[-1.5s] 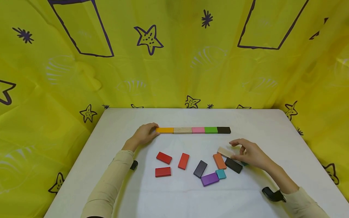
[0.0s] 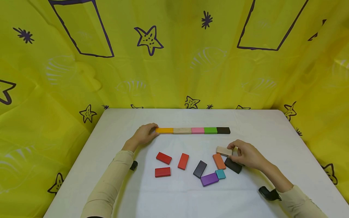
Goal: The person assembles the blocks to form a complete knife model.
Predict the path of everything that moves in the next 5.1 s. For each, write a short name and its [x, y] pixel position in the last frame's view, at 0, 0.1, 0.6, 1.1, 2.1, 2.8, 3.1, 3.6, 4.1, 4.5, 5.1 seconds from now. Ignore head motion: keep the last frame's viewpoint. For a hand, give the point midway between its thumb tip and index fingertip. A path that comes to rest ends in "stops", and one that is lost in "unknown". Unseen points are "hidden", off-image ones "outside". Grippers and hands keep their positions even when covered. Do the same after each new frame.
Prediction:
short natural wood block: [224, 151] [223, 151] [218, 148] [212, 146] [199, 141] [195, 139] [194, 139] [192, 138] stops
right hand: [232, 154] [232, 154] [226, 151] [219, 149] [206, 144] [202, 141] [201, 141] [199, 139] stops

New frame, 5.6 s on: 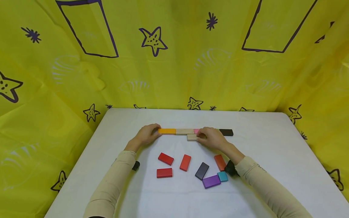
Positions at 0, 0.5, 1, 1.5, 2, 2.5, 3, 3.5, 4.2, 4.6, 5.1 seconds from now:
right hand: [200, 139] [200, 139] [200, 139] [200, 139] [205, 141] [206, 146] [204, 154] [204, 162] [208, 168] stops

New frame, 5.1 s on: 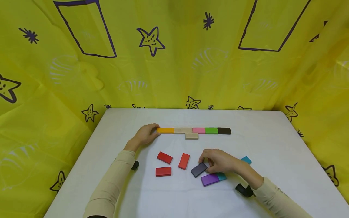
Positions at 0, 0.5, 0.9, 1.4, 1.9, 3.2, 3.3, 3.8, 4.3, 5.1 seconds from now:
dark brown block: [199, 170] [199, 164] [201, 155] [205, 144] [206, 140] [205, 138] stops
right hand: [206, 169] [207, 164] [208, 156] [213, 145] [213, 141] [212, 139] stops

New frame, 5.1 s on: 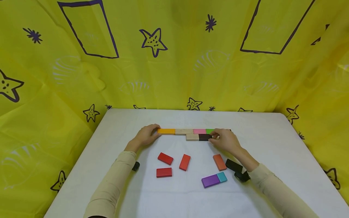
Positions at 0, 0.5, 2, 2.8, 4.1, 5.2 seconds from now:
red block: [185, 162] [185, 162] [185, 162] [184, 163] [191, 150] [193, 144]
right hand: [213, 139] [207, 145] [189, 161] [191, 162] [197, 151] [199, 145]

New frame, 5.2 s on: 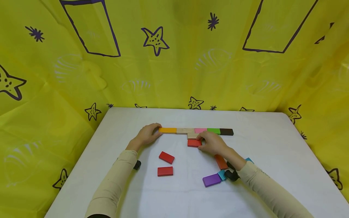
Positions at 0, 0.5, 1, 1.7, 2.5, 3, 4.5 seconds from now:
right hand: [200, 144] [200, 145] [200, 145] [200, 144] [202, 145] [205, 147] [213, 171]

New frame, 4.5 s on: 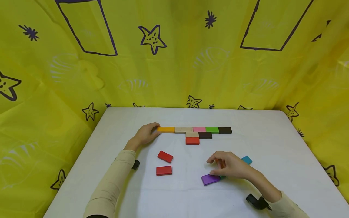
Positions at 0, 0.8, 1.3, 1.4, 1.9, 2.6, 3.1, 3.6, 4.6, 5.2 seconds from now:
purple block: [210, 179] [210, 179] [211, 179] [211, 179] [211, 179] [210, 175] [209, 168] [209, 160] [209, 147] [208, 145]
right hand: [212, 169] [218, 179] [219, 179] [219, 179] [218, 180] [218, 177] [217, 170] [218, 162] [218, 150] [215, 147]

